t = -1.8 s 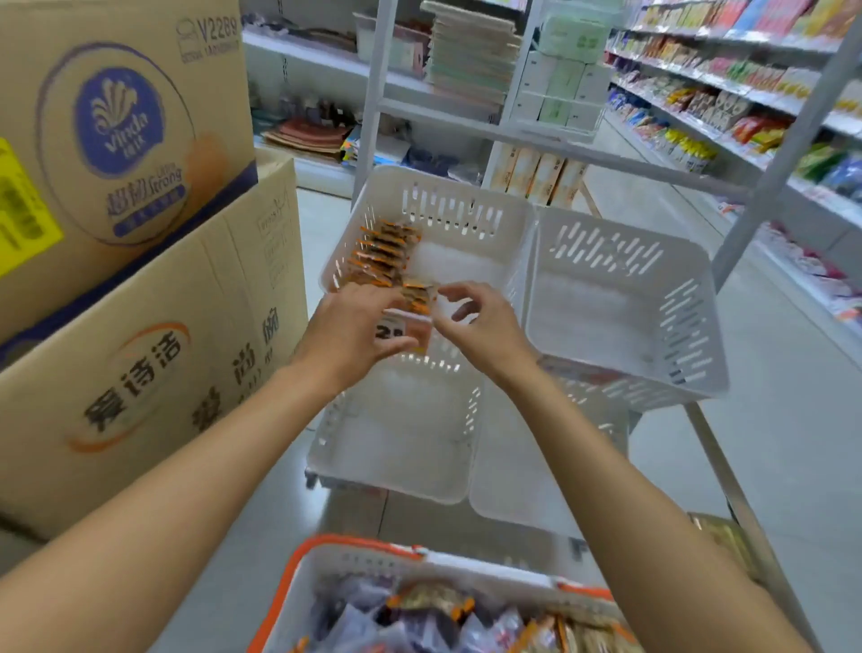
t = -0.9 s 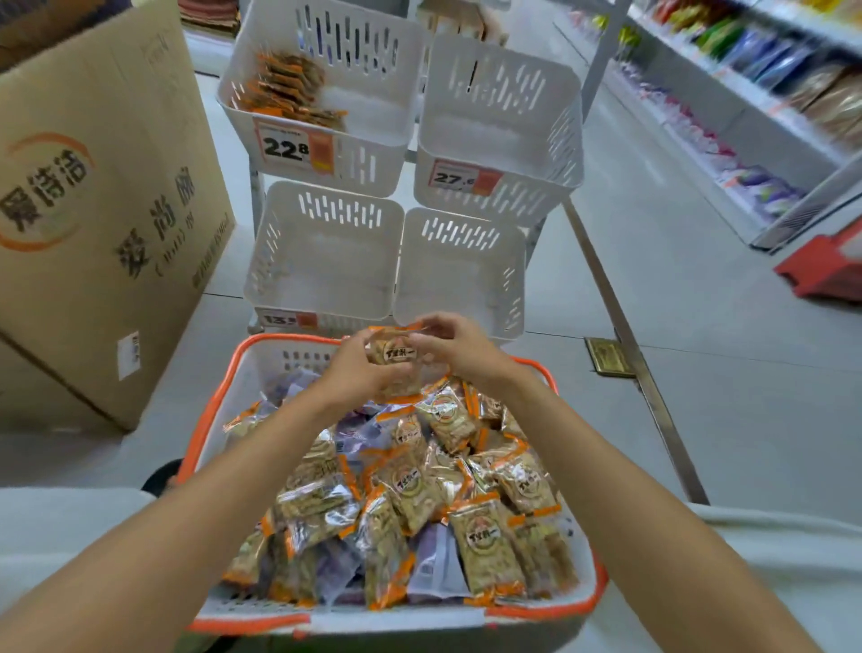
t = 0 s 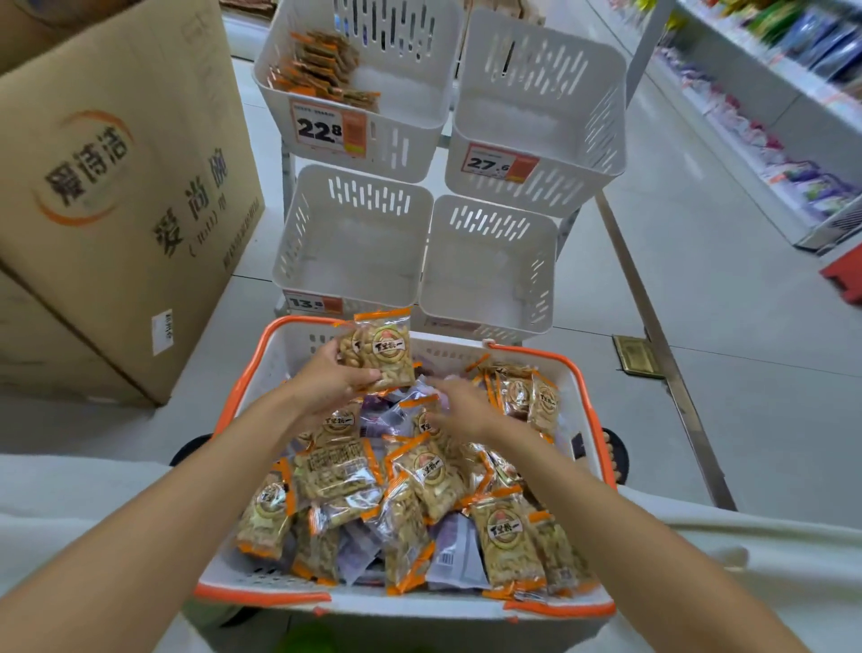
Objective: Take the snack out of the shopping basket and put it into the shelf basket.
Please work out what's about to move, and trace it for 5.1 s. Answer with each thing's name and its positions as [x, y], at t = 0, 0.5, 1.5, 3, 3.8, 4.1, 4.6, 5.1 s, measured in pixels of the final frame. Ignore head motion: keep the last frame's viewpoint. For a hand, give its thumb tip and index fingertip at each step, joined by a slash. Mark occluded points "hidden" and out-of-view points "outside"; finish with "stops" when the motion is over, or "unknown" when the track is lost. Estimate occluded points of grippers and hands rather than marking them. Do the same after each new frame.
orange-edged snack packets: [379, 350] [389, 309] [392, 10] [356, 79] stops
orange-edged snack packet: [339, 421] [339, 421] [339, 421] [339, 421] [354, 348] [349, 353] [416, 342] [399, 162]
orange-edged snack packet: hidden hidden hidden hidden [471, 400] [456, 396] [445, 337] [407, 177]
left hand: [378, 384]/[369, 348] [371, 339]/[371, 307] [355, 65]/outside [329, 316]/[318, 299] [365, 367]/[356, 349] [381, 345]/[363, 345] [453, 367]/[434, 348] [428, 187]/[419, 158]
right hand: [427, 414]/[420, 383] [421, 282]/[419, 288] [393, 34]/[390, 4] [370, 369]/[361, 363] [419, 454]/[410, 414] [458, 397]/[461, 367] [440, 331]/[442, 296] [386, 136]/[427, 94]

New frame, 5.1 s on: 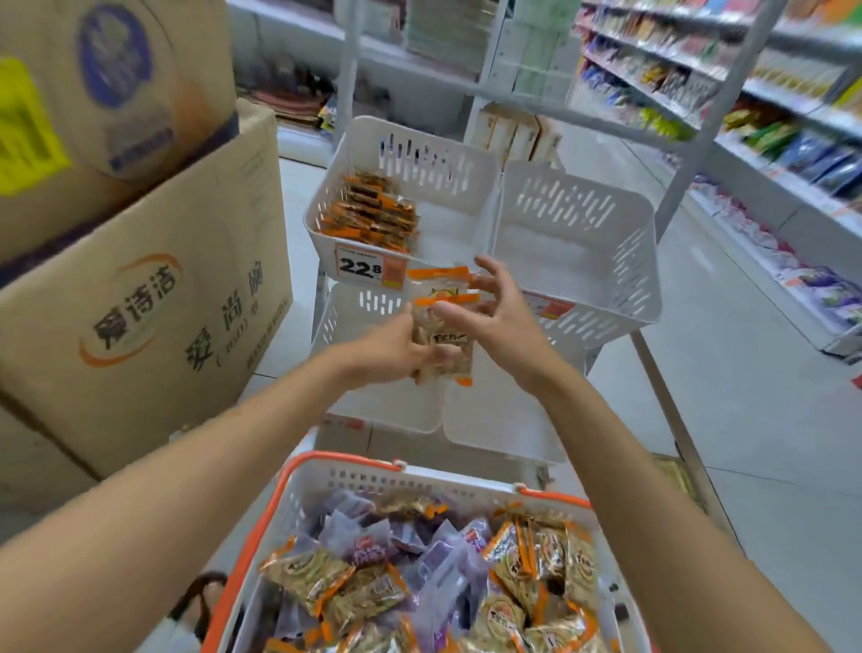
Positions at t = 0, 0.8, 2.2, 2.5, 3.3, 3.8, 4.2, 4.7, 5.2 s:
orange-edged snack packet: [439, 323] [399, 195] [410, 199] [410, 199] hidden hidden hidden hidden hidden
orange-edged snack packet: [447, 339] [407, 194] hidden hidden hidden hidden hidden hidden hidden
orange-edged snack packets: hidden hidden hidden [521, 566] [521, 566] [494, 534] [459, 527] [461, 520] [478, 508]
left hand: [469, 357]/[459, 316] [389, 222]/[363, 160] [414, 287]/[405, 263] [441, 471]/[429, 443] [543, 527]/[521, 523] [509, 540]/[504, 535] [471, 520]/[469, 511] [469, 544]/[466, 524] [500, 513]/[502, 502]
right hand: [432, 311]/[470, 261] [401, 205]/[410, 191] [443, 283]/[440, 262] [538, 520]/[532, 494] [562, 549]/[566, 507] [566, 557]/[550, 518] [523, 544]/[536, 539] [554, 559]/[556, 531] [501, 526]/[499, 535]

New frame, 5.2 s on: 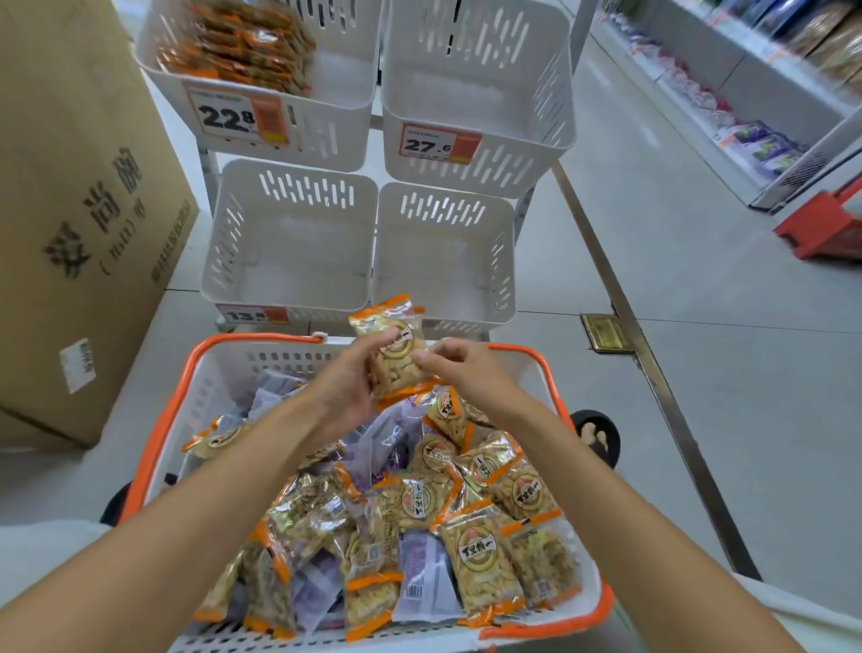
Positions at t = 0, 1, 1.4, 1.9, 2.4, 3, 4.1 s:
orange-edged snack packets: [393, 350] [306, 105] [304, 113] hidden hidden hidden hidden
orange-edged snack packet: hidden hidden hidden [472, 395] [469, 376] [353, 373] [343, 391]
orange-edged snack packet: hidden hidden hidden [446, 411] [446, 411] [446, 379] [353, 387]
left hand: [409, 344]/[417, 342] [282, 102]/[255, 50] [277, 109]/[253, 61] [353, 267]/[343, 225] [398, 388]/[393, 359] [373, 385]/[367, 389] [360, 395]/[359, 379]
right hand: [413, 359]/[413, 369] [315, 109]/[306, 103] [289, 110]/[296, 110] [413, 287]/[406, 276] [474, 359]/[477, 367] [447, 388]/[450, 383] [433, 435]/[439, 437]

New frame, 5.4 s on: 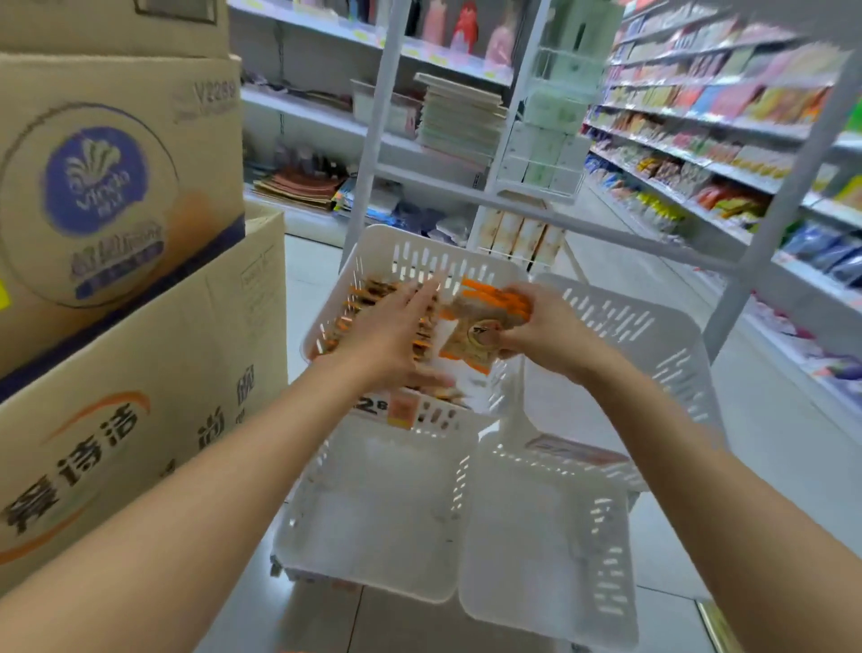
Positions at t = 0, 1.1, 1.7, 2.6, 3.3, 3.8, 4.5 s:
orange-edged snack packet: [482, 326] [437, 374] [439, 368] [447, 392] stops
orange-edged snack packet: [485, 327] [438, 372] [441, 363] hidden hidden hidden hidden
left hand: [458, 385]/[440, 277] [426, 396]/[402, 331] [428, 394]/[401, 330] outside outside outside outside
right hand: [481, 342]/[486, 311] [418, 387]/[433, 359] [418, 387]/[441, 342] outside outside outside outside

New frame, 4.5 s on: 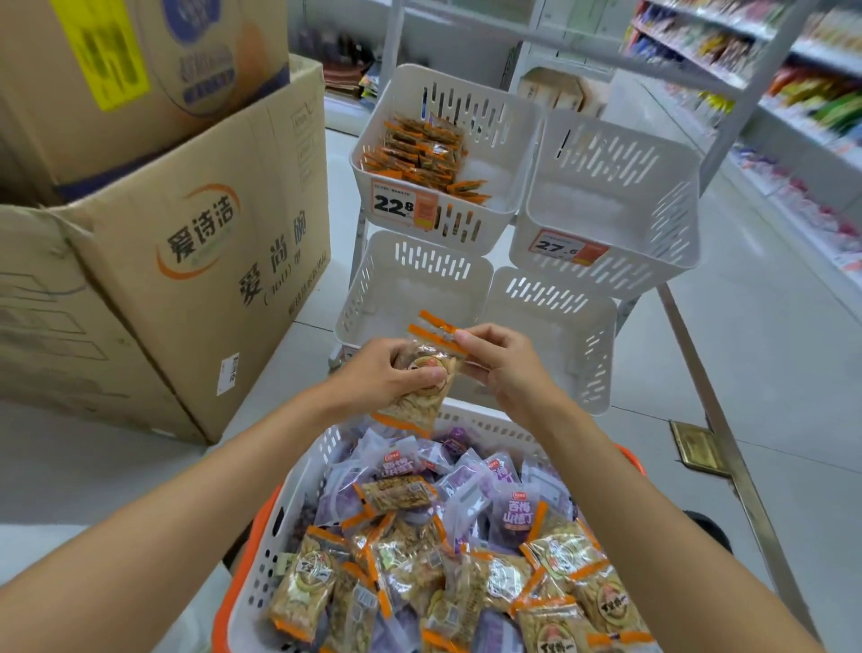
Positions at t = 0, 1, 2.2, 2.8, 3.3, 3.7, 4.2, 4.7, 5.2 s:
orange-edged snack packet: [422, 377] [470, 157] [476, 189] [476, 189] hidden hidden hidden hidden hidden
orange-edged snack packets: [397, 494] hidden [388, 502] [438, 452] [359, 451] [429, 454] [431, 452] [435, 419] [414, 391]
orange-edged snack packet: hidden hidden hidden hidden hidden [458, 611] [495, 433] [450, 408] [481, 397]
left hand: [440, 373]/[424, 379] [448, 196]/[429, 148] [372, 432]/[363, 406] [420, 463]/[417, 427] [379, 429]/[383, 433] [441, 474]/[430, 446] [438, 434]/[444, 434] [462, 456]/[453, 415] [419, 377]/[425, 375]
right hand: [454, 337]/[457, 344] [477, 183]/[476, 169] [412, 514]/[401, 504] [457, 430]/[439, 437] [429, 506]/[437, 514] [465, 491]/[466, 459] [484, 453]/[491, 430] [452, 405]/[450, 400] [487, 404]/[487, 385]

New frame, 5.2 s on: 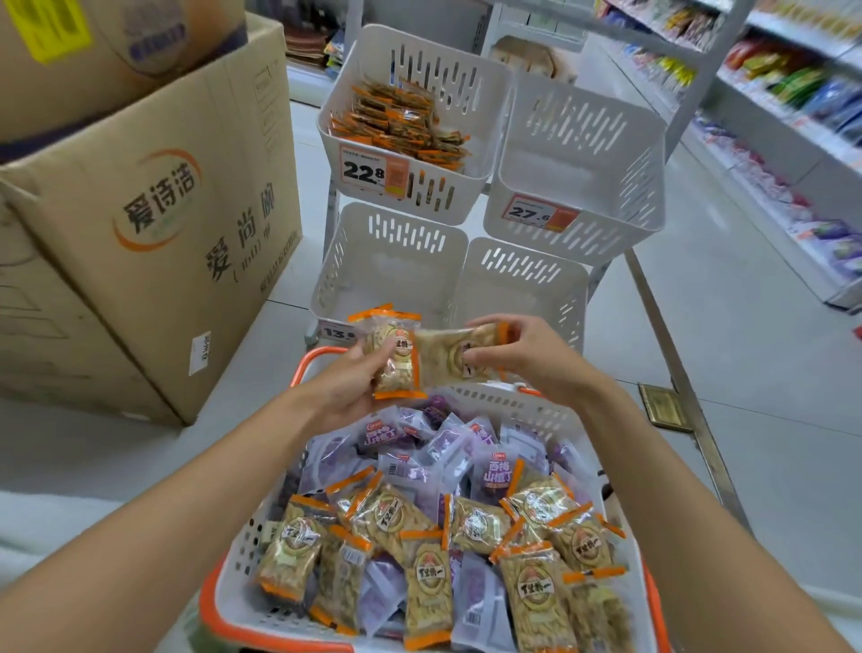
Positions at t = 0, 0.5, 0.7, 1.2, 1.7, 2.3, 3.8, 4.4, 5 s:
orange-edged snack packets: [392, 354] [418, 240] [430, 158] [453, 111] [446, 120] [443, 102] hidden hidden hidden
orange-edged snack packet: [458, 354] [422, 232] [432, 151] [450, 104] [444, 113] hidden hidden hidden hidden
orange-edged snack packets: hidden hidden hidden hidden hidden hidden [451, 421] [433, 406] [439, 260]
orange-edged snack packet: [477, 525] [477, 525] [477, 525] [477, 525] [477, 525] [477, 525] [477, 525] [471, 513] [443, 271]
left hand: [396, 341]/[403, 340] [439, 288]/[435, 245] [437, 212]/[419, 156] [424, 156]/[413, 107] [423, 153]/[412, 106] [430, 131]/[424, 108] [455, 403]/[458, 410] [441, 431]/[425, 389] [450, 251]/[456, 251]
right hand: [464, 362]/[464, 345] [415, 238]/[434, 194] [428, 173]/[442, 106] [462, 120]/[462, 104] [433, 124]/[449, 114] [446, 146]/[445, 126] [538, 448]/[538, 455] [482, 513]/[479, 513] [438, 240]/[433, 254]

